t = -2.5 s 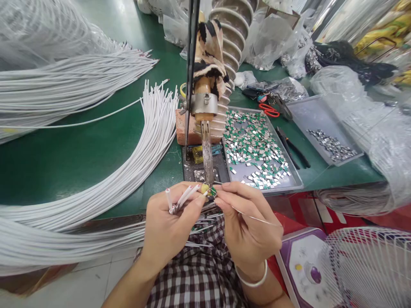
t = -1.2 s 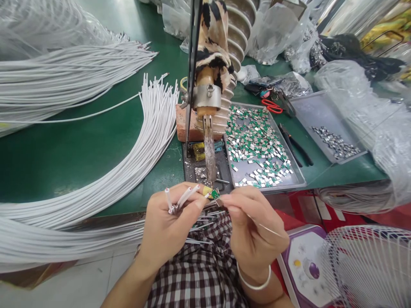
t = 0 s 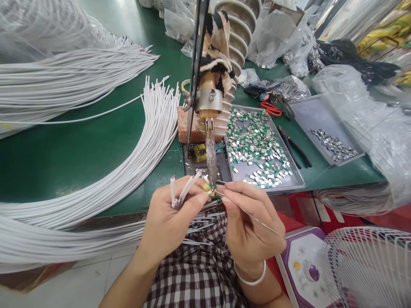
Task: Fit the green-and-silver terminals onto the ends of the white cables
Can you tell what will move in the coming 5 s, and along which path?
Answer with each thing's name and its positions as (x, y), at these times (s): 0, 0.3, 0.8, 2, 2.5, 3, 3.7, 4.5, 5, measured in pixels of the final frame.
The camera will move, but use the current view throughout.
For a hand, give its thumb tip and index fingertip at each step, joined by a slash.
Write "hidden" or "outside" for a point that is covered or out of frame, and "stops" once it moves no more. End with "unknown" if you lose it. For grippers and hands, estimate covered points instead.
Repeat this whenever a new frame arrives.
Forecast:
bunch of white cables: (181, 197) (181, 200) (189, 209) (190, 217) (183, 207) (186, 208) (185, 207) (182, 207) (178, 202)
thin solder wire: (250, 216) (253, 216) (265, 214) (252, 207) (252, 166) (253, 204) (248, 210) (264, 210) (255, 220)
green-and-silver terminal: (210, 185) (209, 188) (221, 205) hidden hidden hidden hidden hidden hidden
green-and-silver terminal: hidden hidden hidden hidden hidden (216, 206) (217, 200) (219, 200) (215, 191)
left hand: (204, 191)/(208, 207) (203, 194)/(204, 212) (203, 204)/(216, 213) (206, 210)/(208, 225) (202, 199)/(206, 208) (204, 200)/(209, 211) (202, 199)/(206, 211) (203, 197)/(206, 212) (200, 192)/(205, 205)
right hand: (228, 197)/(222, 192) (226, 203)/(222, 199) (228, 200)/(227, 204) (224, 213)/(217, 229) (238, 166)/(235, 171) (217, 200)/(210, 199) (221, 193)/(216, 194) (240, 198)/(229, 187) (223, 201)/(220, 190)

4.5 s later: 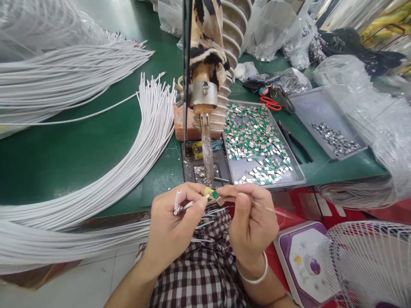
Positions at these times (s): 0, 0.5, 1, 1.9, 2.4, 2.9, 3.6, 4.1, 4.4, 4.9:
bunch of white cables: (179, 205) (175, 201) (178, 203) (172, 200) (174, 201) (176, 220) (192, 230) (189, 223) (186, 219) (173, 216)
thin solder wire: (263, 207) (253, 217) (259, 214) (253, 219) (253, 218) (267, 209) (254, 232) (256, 215) (255, 218) (274, 172)
green-and-silver terminal: (217, 198) (213, 188) (216, 191) (206, 181) (207, 185) (221, 207) hidden hidden hidden hidden
left hand: (201, 195)/(204, 210) (198, 190)/(203, 204) (197, 193)/(202, 205) (201, 190)/(204, 202) (202, 195)/(203, 208) (193, 209)/(208, 214) (210, 226)/(210, 233) (212, 216)/(209, 230) (210, 214)/(209, 230) (197, 209)/(204, 215)
right hand: (239, 195)/(227, 185) (221, 199)/(217, 188) (229, 197)/(218, 196) (225, 197)/(215, 190) (225, 199)/(217, 193) (250, 198)/(225, 204) (211, 222)/(203, 226) (218, 214)/(208, 220) (217, 215)/(208, 216) (251, 170)/(255, 174)

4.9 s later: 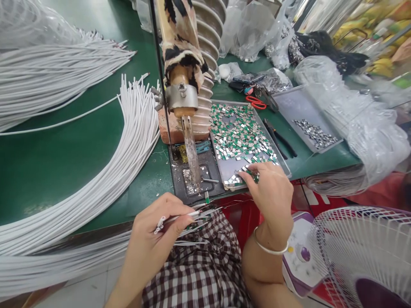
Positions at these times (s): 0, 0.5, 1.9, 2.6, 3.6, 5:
bunch of white cables: (162, 223) (169, 210) (164, 205) (177, 207) (166, 202) (181, 234)
thin solder wire: (262, 169) (259, 173) (243, 216) (240, 200) (243, 214) (248, 236)
green-and-silver terminal: hidden (231, 174) (203, 193) (206, 193) (199, 187) hidden
left hand: (188, 213)/(195, 218) (189, 201)/(195, 210) (187, 194)/(194, 209) (196, 199)/(201, 210) (191, 193)/(193, 208) (201, 232)/(202, 211)
right hand: (241, 169)/(245, 172) (231, 167)/(230, 173) (215, 198)/(203, 194) (212, 190)/(205, 201) (219, 199)/(209, 194) (203, 240)/(197, 236)

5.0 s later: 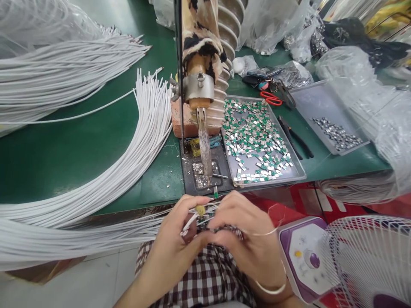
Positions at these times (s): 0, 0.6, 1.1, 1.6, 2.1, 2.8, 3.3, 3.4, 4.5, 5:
bunch of white cables: (189, 225) (181, 224) (177, 217) (183, 207) (182, 199) (178, 196) (174, 197) (174, 197) (184, 196) (177, 194)
thin solder wire: (258, 234) (255, 224) (263, 167) (260, 163) (256, 204) (253, 212) (251, 213) (252, 213) (247, 198) (252, 208)
green-and-silver terminal: hidden hidden hidden (239, 161) (215, 189) (215, 190) (212, 189) (212, 189) (213, 188) (208, 184)
left hand: (209, 226)/(211, 205) (206, 216)/(206, 229) (201, 210)/(210, 215) (202, 201)/(208, 210) (203, 193)/(210, 206) (200, 189)/(205, 202) (197, 189)/(203, 202) (196, 190)/(202, 203) (207, 195)/(206, 207) (204, 190)/(202, 202)
right hand: (212, 232)/(206, 228) (211, 220)/(205, 228) (240, 163)/(238, 169) (245, 161)/(239, 165) (216, 193)/(215, 189) (224, 197)/(214, 192) (222, 201)/(212, 196) (226, 200)/(214, 197) (215, 190)/(213, 187) (226, 196)/(218, 193)

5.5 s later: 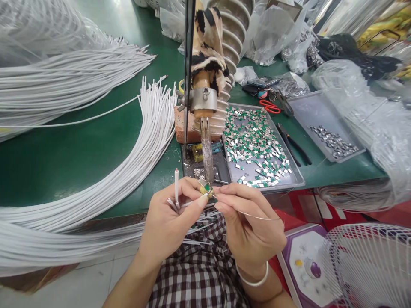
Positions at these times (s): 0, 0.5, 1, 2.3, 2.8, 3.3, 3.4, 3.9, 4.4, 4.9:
bunch of white cables: (176, 198) (146, 212) (151, 231) (188, 218) (185, 217) (181, 210) (181, 210) (184, 206) (181, 205) (174, 202)
thin solder wire: (253, 216) (244, 239) (216, 256) (247, 219) (262, 170) (264, 167) (267, 168) (258, 202) (254, 209) (251, 216)
green-and-silver terminal: (205, 185) (177, 191) hidden hidden hidden hidden hidden hidden hidden hidden
green-and-silver terminal: hidden hidden hidden hidden hidden hidden hidden (218, 199) (215, 195) (213, 193)
left hand: (205, 196)/(201, 207) (186, 198)/(172, 217) (120, 212)/(149, 220) (207, 212)/(212, 218) (205, 214)/(214, 217) (202, 203)/(208, 209) (202, 203)/(209, 209) (208, 200)/(213, 208) (206, 198)/(211, 209) (202, 193)/(207, 205)
right hand: (221, 200)/(214, 196) (208, 221)/(197, 225) (172, 241)/(175, 240) (215, 214)/(207, 218) (244, 174)/(240, 178) (248, 171)/(243, 178) (249, 170)/(243, 176) (225, 192)/(219, 197) (221, 195)/(214, 197) (224, 199)/(215, 194)

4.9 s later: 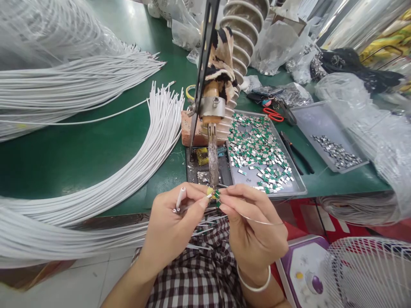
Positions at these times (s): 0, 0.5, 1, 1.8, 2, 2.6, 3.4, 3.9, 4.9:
bunch of white cables: (179, 203) (177, 205) (192, 205) (180, 196) (178, 196) (181, 199) (179, 202) (152, 227) (194, 232)
thin solder wire: (254, 221) (253, 219) (255, 212) (254, 223) (254, 222) (254, 222) (257, 229) (269, 235) (259, 232)
green-and-silver terminal: (217, 196) (217, 199) (219, 199) (211, 189) (209, 187) (210, 189) (209, 192) hidden hidden
left hand: (205, 196)/(210, 208) (203, 200)/(208, 210) (212, 203)/(213, 216) (209, 194)/(205, 204) (209, 195)/(203, 204) (206, 197)/(203, 207) (204, 200)/(201, 214) (176, 209)/(198, 215) (207, 223)/(206, 246)
right hand: (227, 203)/(220, 198) (226, 207)/(219, 204) (223, 198)/(214, 202) (227, 202)/(220, 198) (225, 206)/(219, 201) (231, 205)/(224, 199) (228, 208)/(220, 199) (256, 230)/(232, 229) (217, 231)/(210, 235)

